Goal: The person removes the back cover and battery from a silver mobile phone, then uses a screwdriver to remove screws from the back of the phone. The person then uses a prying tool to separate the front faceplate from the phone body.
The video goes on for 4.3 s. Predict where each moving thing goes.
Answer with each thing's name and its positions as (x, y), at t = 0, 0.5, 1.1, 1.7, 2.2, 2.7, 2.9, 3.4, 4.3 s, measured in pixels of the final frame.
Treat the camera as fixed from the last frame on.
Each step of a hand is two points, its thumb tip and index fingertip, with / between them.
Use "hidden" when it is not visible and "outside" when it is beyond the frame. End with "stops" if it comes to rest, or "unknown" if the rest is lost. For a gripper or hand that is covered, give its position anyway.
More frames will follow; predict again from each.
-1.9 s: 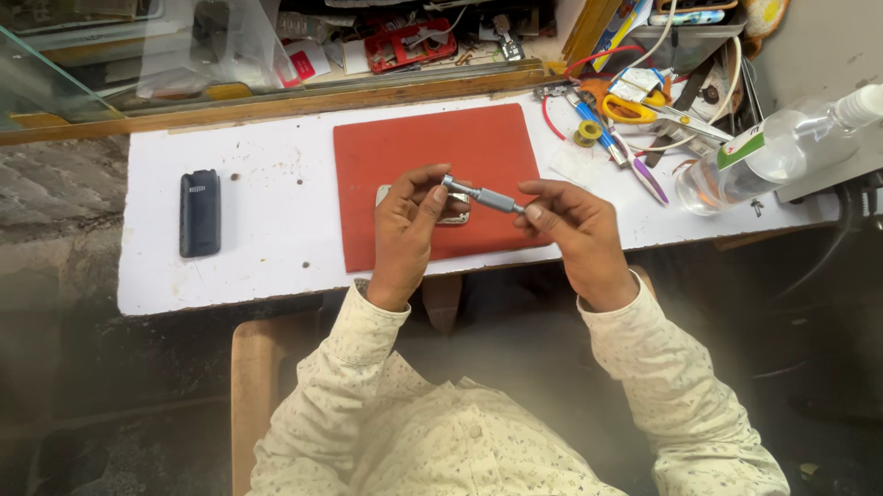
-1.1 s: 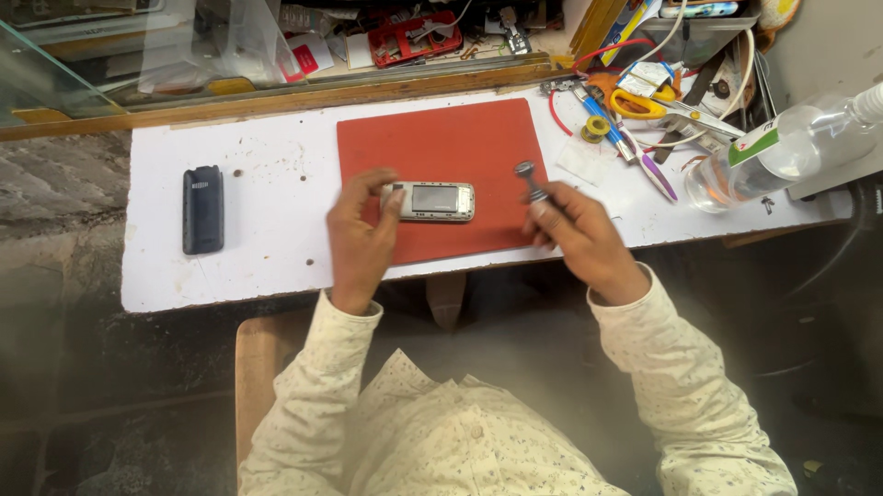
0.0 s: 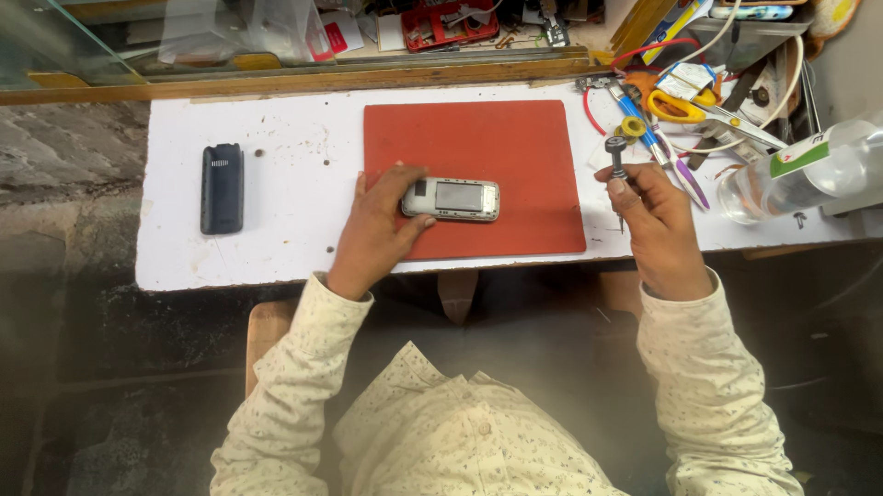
gray precision screwdriver: (618, 175) (611, 187) (535, 219) (531, 219) (528, 218) (520, 219) (523, 214) (512, 211) (516, 214)
silver mobile phone: (450, 198) (438, 220) (449, 234) (450, 239) (445, 241) (434, 239) (434, 241) (430, 249) (425, 251)
black phone battery: (459, 197) (468, 218) (473, 220) (472, 221) (472, 220) (468, 219) stops
left hand: (433, 221)/(425, 173) (445, 245)/(436, 198) (451, 247)/(439, 204) stops
right hand: (611, 188)/(601, 183) (595, 200)/(644, 154) (528, 231)/(557, 195) (522, 230)/(547, 197) (520, 230)/(546, 197) (503, 223)/(535, 197) (501, 215)/(521, 199) (496, 220)/(514, 210) (502, 229)/(537, 196)

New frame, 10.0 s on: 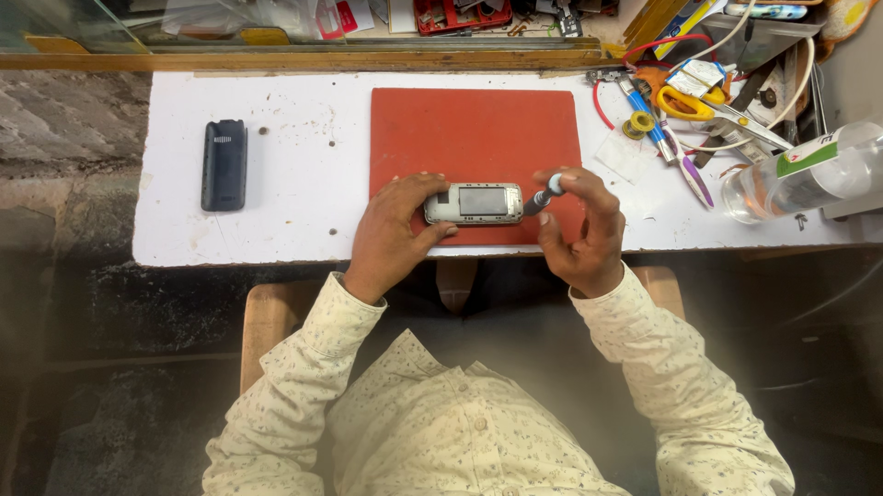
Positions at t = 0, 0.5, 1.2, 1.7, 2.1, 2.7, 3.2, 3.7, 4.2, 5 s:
gray precision screwdriver: (539, 198) (541, 196) (568, 179) (572, 179) (579, 175) (608, 170) (605, 177) (591, 185) (571, 186) (571, 180)
silver mobile phone: (473, 203) (473, 203) (472, 204) (472, 205) (474, 204) (471, 168) (497, 210) (477, 210) stops
left hand: (457, 231)/(447, 185) (458, 232)/(446, 186) (454, 229)/(441, 182) (453, 234)/(439, 176) (456, 228)/(448, 192) (455, 143)/(442, 168) (475, 234)/(473, 211) (458, 234)/(445, 204) stops
right hand: (538, 211)/(565, 175) (538, 210)/(568, 174) (559, 194)/(610, 155) (559, 193)/(616, 169) (566, 188)/(622, 165) (592, 182)/(659, 160) (587, 190)/(651, 171) (577, 197)/(636, 172) (562, 200)/(611, 170) (564, 190)/(610, 162)

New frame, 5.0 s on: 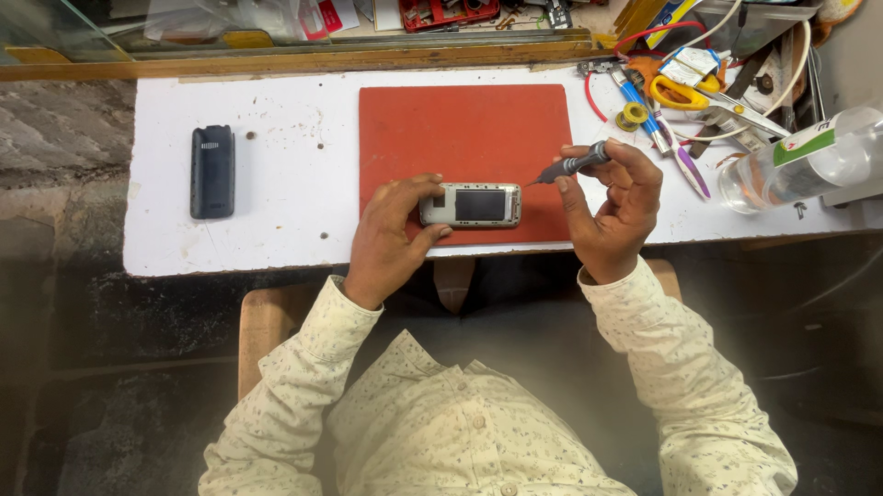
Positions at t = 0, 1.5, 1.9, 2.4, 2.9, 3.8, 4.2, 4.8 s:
gray precision screwdriver: (567, 167) (522, 151) (526, 151) (527, 156) (522, 158) (524, 157) (525, 155) (528, 165)
right hand: (560, 178)/(607, 145) (506, 169)/(538, 115) (513, 165)/(546, 120) (506, 175)/(547, 125) (508, 175)/(541, 129) (509, 171)/(542, 124) (508, 169)/(540, 120) (531, 166)/(559, 135)

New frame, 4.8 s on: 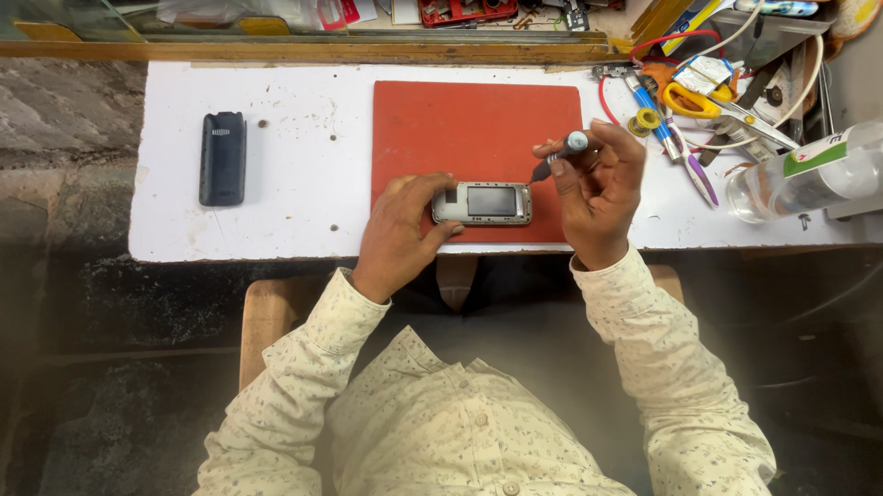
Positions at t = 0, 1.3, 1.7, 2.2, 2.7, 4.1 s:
gray precision screwdriver: (552, 161) (477, 165) (484, 153) (495, 136) (546, 136) (611, 155)
silver mobile phone: (481, 204) (471, 205) (476, 205) (482, 205) (506, 203) (491, 203)
black phone battery: (491, 201) (479, 205) (469, 208) (456, 212) (499, 183) (218, 142)
left hand: (462, 228)/(451, 185) (458, 230)/(453, 185) (447, 227)/(445, 204) (461, 230)/(460, 193) (513, 196)/(497, 193) (231, 131)/(219, 100)
right hand: (554, 163)/(586, 132) (472, 185)/(492, 121) (447, 192)/(407, 140) (498, 157)/(466, 123) (539, 147)/(548, 100) (603, 161)/(623, 121)

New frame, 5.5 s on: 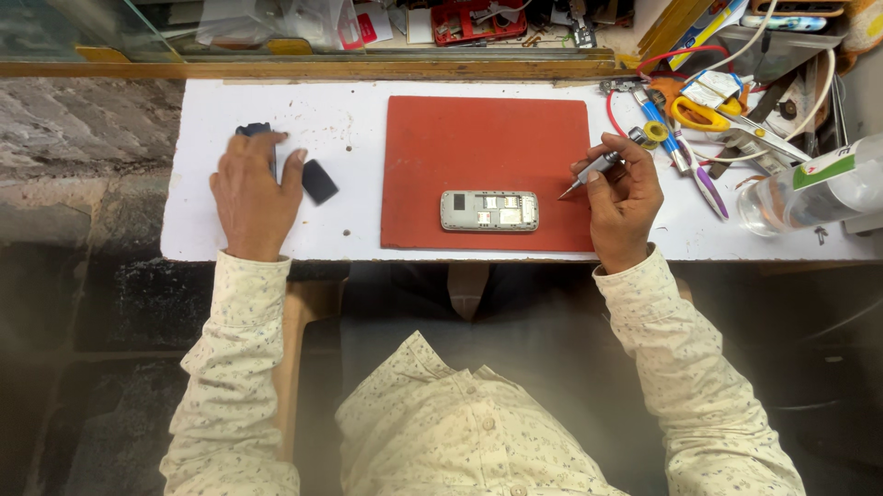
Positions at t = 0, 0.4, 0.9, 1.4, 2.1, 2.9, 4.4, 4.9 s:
black phone battery: (317, 180) (314, 181) (321, 175) (322, 178) (319, 175) (336, 174) (250, 163) (253, 170)
left hand: (304, 148)/(278, 132) (325, 192)/(309, 164) (315, 168)/(313, 158) (333, 167)/(283, 111) (338, 190)/(306, 151) (347, 188)/(333, 163) (245, 156)/(234, 157) (290, 171)/(237, 155)

